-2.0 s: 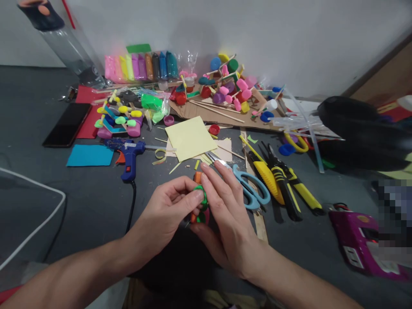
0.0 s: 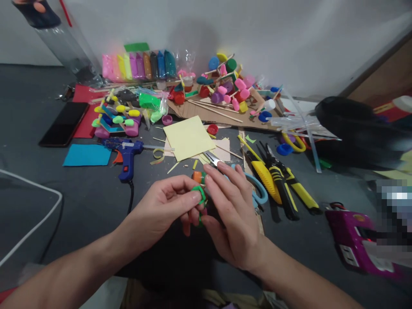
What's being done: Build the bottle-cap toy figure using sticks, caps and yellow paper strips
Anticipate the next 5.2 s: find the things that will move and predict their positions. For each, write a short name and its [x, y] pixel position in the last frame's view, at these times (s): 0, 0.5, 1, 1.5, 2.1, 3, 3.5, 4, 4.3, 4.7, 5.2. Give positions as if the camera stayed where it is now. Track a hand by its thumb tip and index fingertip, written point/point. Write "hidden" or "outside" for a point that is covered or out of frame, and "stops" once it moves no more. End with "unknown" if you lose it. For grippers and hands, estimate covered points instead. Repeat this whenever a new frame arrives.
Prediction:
small green clay piece: [200, 194] [202, 202] [202, 198] [202, 202] [201, 204] [210, 204] [212, 208] [211, 208] [209, 205] stops
left hand: [205, 191]/[203, 200] [206, 204]/[207, 207] [209, 198]/[206, 203] [208, 204]/[203, 212] [206, 206]/[206, 210] [206, 200]/[202, 211] [211, 202]/[216, 209] [217, 205]/[210, 212] [215, 202]/[211, 208] [213, 198]/[208, 208] [213, 203]/[211, 209]
right hand: [205, 212]/[199, 179] [208, 208]/[201, 192] [213, 207]/[201, 191] [210, 211]/[197, 192] [204, 215]/[196, 191] [204, 212]/[201, 193] [208, 216]/[200, 194] [216, 211]/[200, 197] [217, 204]/[197, 189] [212, 214]/[203, 189] [212, 204]/[213, 203]

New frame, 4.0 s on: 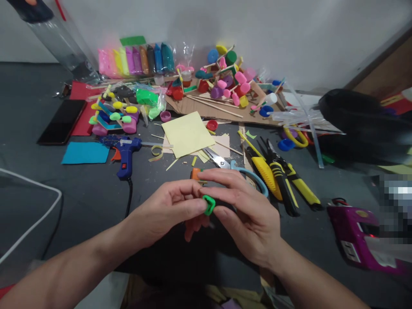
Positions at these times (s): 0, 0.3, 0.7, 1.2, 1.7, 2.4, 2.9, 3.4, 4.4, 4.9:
small green clay piece: [209, 204] [207, 201] [206, 199] [208, 199] [207, 199] [207, 197] [204, 194] [199, 192] stops
left hand: [215, 201]/[208, 209] [213, 199]/[209, 205] [211, 195]/[206, 204] [211, 200]/[209, 206] [208, 199]/[209, 208] [206, 201]/[206, 205] [205, 189]/[203, 203] [202, 188]/[199, 203] [201, 184]/[201, 199] [201, 187]/[203, 195]
right hand: [214, 207]/[198, 193] [215, 201]/[195, 186] [210, 211]/[200, 186] [210, 200]/[210, 200] [212, 199]/[210, 202] [212, 196]/[212, 201] [209, 213]/[199, 178] [189, 226]/[195, 177] [200, 213]/[197, 173] [203, 215]/[195, 178]

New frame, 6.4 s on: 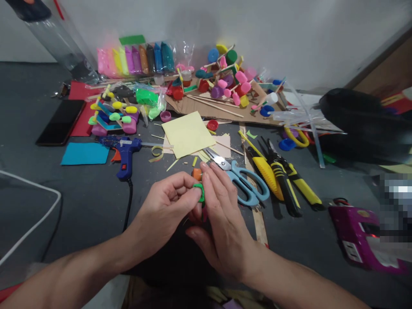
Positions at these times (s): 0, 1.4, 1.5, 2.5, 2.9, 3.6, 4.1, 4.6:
small green clay piece: [200, 192] [204, 203] [205, 204] [200, 198] [202, 201] [201, 200] [201, 194] [201, 196]
left hand: [202, 190]/[200, 201] [210, 202]/[203, 210] [209, 202]/[203, 210] [208, 200]/[205, 198] [212, 201]/[209, 205] [209, 201]/[205, 205] [208, 196]/[203, 198] [205, 197]/[205, 207]
right hand: [187, 227]/[201, 173] [206, 205]/[199, 194] [206, 206]/[201, 196] [211, 205]/[201, 198] [213, 212]/[196, 192] [210, 220]/[196, 188] [195, 226]/[201, 171] [197, 220]/[199, 169]

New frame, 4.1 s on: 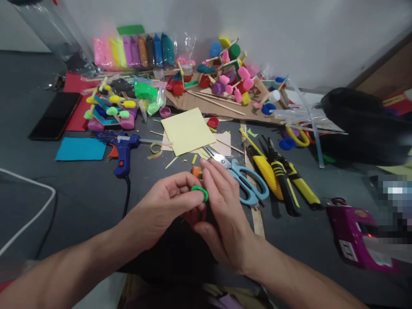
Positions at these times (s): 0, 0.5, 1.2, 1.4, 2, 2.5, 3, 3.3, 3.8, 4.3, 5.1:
small green clay piece: [201, 192] [201, 195] [208, 200] [206, 199] [204, 200] [204, 200] hidden hidden hidden hidden [202, 193]
left hand: [208, 194]/[204, 197] [205, 195]/[205, 206] [211, 199]/[205, 213] [211, 198]/[205, 213] [207, 197]/[203, 210] [206, 196]/[205, 210] [205, 193]/[199, 207] [202, 192]/[200, 204] [203, 195]/[200, 207] [204, 194]/[200, 207] [203, 187]/[205, 203]
right hand: [195, 225]/[201, 169] [197, 219]/[200, 167] [212, 204]/[200, 188] [212, 204]/[197, 186] [209, 211]/[193, 184] [207, 211]/[194, 184] [208, 211]/[196, 189] [205, 210]/[196, 188] [207, 209]/[198, 187] [206, 209]/[196, 188] [203, 205]/[197, 175]

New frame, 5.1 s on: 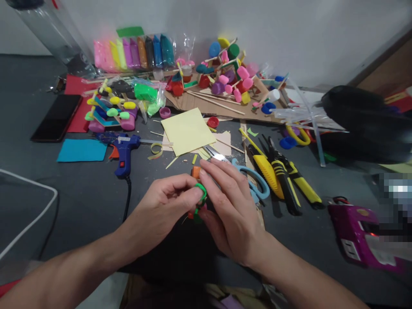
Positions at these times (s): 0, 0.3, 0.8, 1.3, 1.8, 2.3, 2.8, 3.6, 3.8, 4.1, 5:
left hand: [203, 187]/[205, 203] [203, 186]/[203, 208] [208, 191]/[209, 195] [206, 191]/[208, 197] [204, 189]/[201, 199] [204, 187]/[205, 190] [204, 193]/[208, 197] [206, 191]/[209, 202] [206, 194]/[209, 206] [204, 197]/[206, 207] [202, 195]/[203, 202]
right hand: [203, 204]/[196, 175] [206, 204]/[198, 172] [208, 202]/[198, 179] [202, 211]/[194, 178] [194, 216]/[193, 176] [195, 207]/[196, 177] [206, 202]/[202, 185] [205, 201]/[201, 182] [207, 202]/[200, 186] [207, 204]/[202, 188] [211, 203]/[203, 201]

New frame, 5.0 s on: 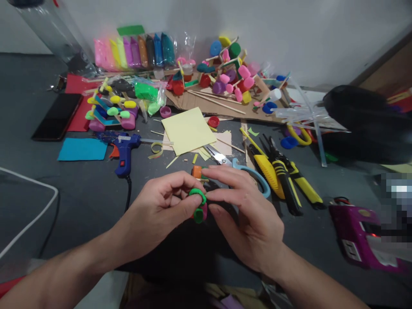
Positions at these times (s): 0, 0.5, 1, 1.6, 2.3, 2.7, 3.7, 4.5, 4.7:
small green clay piece: [198, 197] [199, 201] [200, 198] [198, 196] [195, 193] [196, 193] [197, 194] [207, 195] [207, 194]
left hand: [203, 195]/[204, 201] [206, 198]/[208, 204] [202, 199]/[206, 199] [205, 196]/[202, 195] [201, 190]/[200, 193] [201, 192]/[199, 195] [201, 191]/[209, 190] [207, 190]/[214, 202] [206, 190]/[212, 202]
right hand: [211, 203]/[204, 200] [211, 206]/[200, 195] [209, 206]/[199, 191] [211, 207]/[197, 190] [193, 220]/[190, 182] [196, 219]/[190, 180] [199, 206]/[198, 186] [210, 199]/[202, 185] [208, 201]/[209, 178]

